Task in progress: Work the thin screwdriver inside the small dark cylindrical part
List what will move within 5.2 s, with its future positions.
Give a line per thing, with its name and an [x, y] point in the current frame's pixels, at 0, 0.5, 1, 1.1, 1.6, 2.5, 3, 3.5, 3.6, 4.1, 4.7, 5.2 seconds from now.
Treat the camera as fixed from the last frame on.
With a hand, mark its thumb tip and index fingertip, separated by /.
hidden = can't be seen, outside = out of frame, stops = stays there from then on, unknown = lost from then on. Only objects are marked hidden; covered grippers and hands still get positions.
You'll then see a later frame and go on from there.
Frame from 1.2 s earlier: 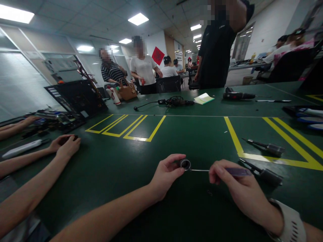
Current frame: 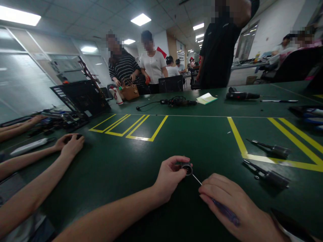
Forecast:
small dark cylindrical part with metal rim: [186, 169] [185, 169] [186, 166] [186, 167] [187, 166] [204, 174] [207, 181] [198, 170] [197, 168] [193, 164] [194, 167] [192, 165]
thin screwdriver with purple handle: [212, 198] [210, 198] [231, 174] [229, 173] [227, 176] [230, 176] [226, 174] [228, 175] [226, 175] [223, 185] [228, 200] [224, 179]
left hand: [189, 171]/[190, 162] [190, 172]/[189, 163] [188, 170]/[189, 158] [188, 171]/[189, 158] [188, 171]/[189, 159] [209, 179]/[206, 165] [210, 187]/[211, 172] [202, 173]/[200, 162] [200, 168]/[197, 160] [195, 162]/[194, 155] [196, 171]/[196, 157] [194, 168]/[194, 155]
right hand: [206, 197]/[200, 201] [205, 198]/[195, 200] [219, 158]/[227, 178] [217, 159]/[225, 178] [212, 164]/[221, 183] [217, 162]/[224, 182] [211, 162]/[218, 180] [218, 160]/[222, 178] [216, 163]/[220, 181] [210, 177]/[217, 195] [218, 198]/[216, 207] [213, 167]/[219, 187]

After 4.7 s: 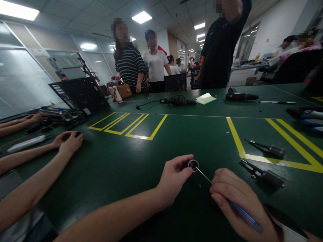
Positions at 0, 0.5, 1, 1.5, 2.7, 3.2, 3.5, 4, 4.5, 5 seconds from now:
thin screwdriver with purple handle: [225, 197] [221, 177] [217, 184] [213, 200] [216, 203] [228, 176] [227, 176] [226, 169] [226, 180] [221, 186]
right hand: [215, 196]/[213, 204] [211, 166]/[216, 185] [207, 175]/[215, 194] [205, 197]/[203, 205] [205, 198]/[200, 201] [215, 164]/[224, 183] [211, 166]/[223, 186] [221, 155]/[223, 173] [214, 177]/[211, 187] [211, 184]/[209, 194]

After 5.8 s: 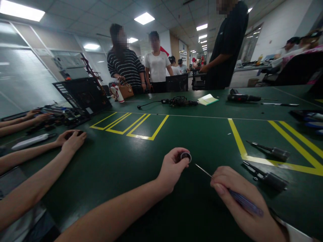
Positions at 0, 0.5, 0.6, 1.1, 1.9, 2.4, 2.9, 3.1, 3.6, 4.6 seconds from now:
small dark cylindrical part with metal rim: [185, 157] [180, 142] [186, 143] [191, 152] stops
thin screwdriver with purple handle: [227, 189] [223, 165] [221, 166] [221, 167] [217, 169] [217, 164] [215, 168] stops
left hand: [189, 160]/[189, 152] [186, 148]/[183, 141] [194, 149]/[188, 141] [202, 155]/[195, 155] [201, 154]/[195, 157] stops
right hand: [214, 185]/[211, 193] [219, 155]/[213, 164] [221, 155]/[215, 165] [215, 165]/[211, 167] [211, 167]/[206, 169] [217, 159]/[209, 163] [213, 167]/[205, 165] [212, 166]/[206, 164] [213, 163]/[206, 161] [212, 165]/[205, 163]

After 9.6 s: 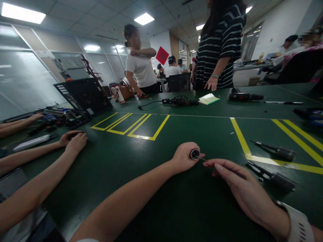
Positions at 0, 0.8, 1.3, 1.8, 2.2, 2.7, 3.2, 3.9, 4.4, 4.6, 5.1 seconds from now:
small dark cylindrical part with metal rim: [194, 155] [195, 153] [197, 155] [197, 159] [197, 157] [198, 157] [199, 161] [199, 162] [198, 158] stops
thin screwdriver with purple handle: [220, 167] [221, 166] [226, 172] [224, 171] [223, 166] [224, 170] [225, 172] [226, 168] [226, 165] [226, 165] [227, 167]
left hand: [205, 157]/[197, 157] [206, 159]/[198, 150] [206, 161]/[203, 156] [205, 163]/[202, 160] [205, 162]/[201, 160] [207, 164]/[204, 157] [206, 166]/[203, 163] [208, 170]/[204, 166] [210, 167]/[204, 162] [210, 167]/[204, 161] [208, 164]/[203, 158]
right hand: [216, 163]/[208, 162] [217, 163]/[209, 162] [217, 168]/[212, 170] [216, 166]/[211, 169] [221, 160]/[215, 164] [216, 167]/[213, 171] [216, 167]/[212, 172] [219, 161]/[216, 169] [222, 158]/[216, 162] [224, 157]/[219, 162] [221, 162]/[215, 164]

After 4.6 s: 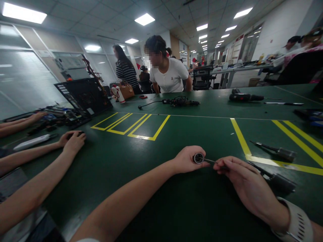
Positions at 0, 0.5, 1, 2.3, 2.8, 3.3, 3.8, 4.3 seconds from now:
small dark cylindrical part with metal rim: [198, 158] [197, 157] [198, 156] [198, 156] [197, 156] [197, 154] [196, 154] [194, 153]
thin screwdriver with purple handle: [226, 165] [227, 168] [234, 170] [227, 170] [231, 165] [233, 165] [224, 169] [219, 167]
left hand: [210, 167]/[204, 161] [208, 165]/[203, 159] [207, 164]/[204, 158] [204, 163]/[204, 157] [205, 162]/[203, 156] [203, 158]/[202, 154] [204, 160]/[200, 156] [204, 156]/[198, 155]
right hand: [224, 158]/[219, 163] [221, 163]/[215, 165] [228, 161]/[226, 172] [217, 165]/[214, 170] [225, 158]/[222, 165] [224, 158]/[224, 167] [216, 164]/[212, 168] [213, 166]/[207, 166]

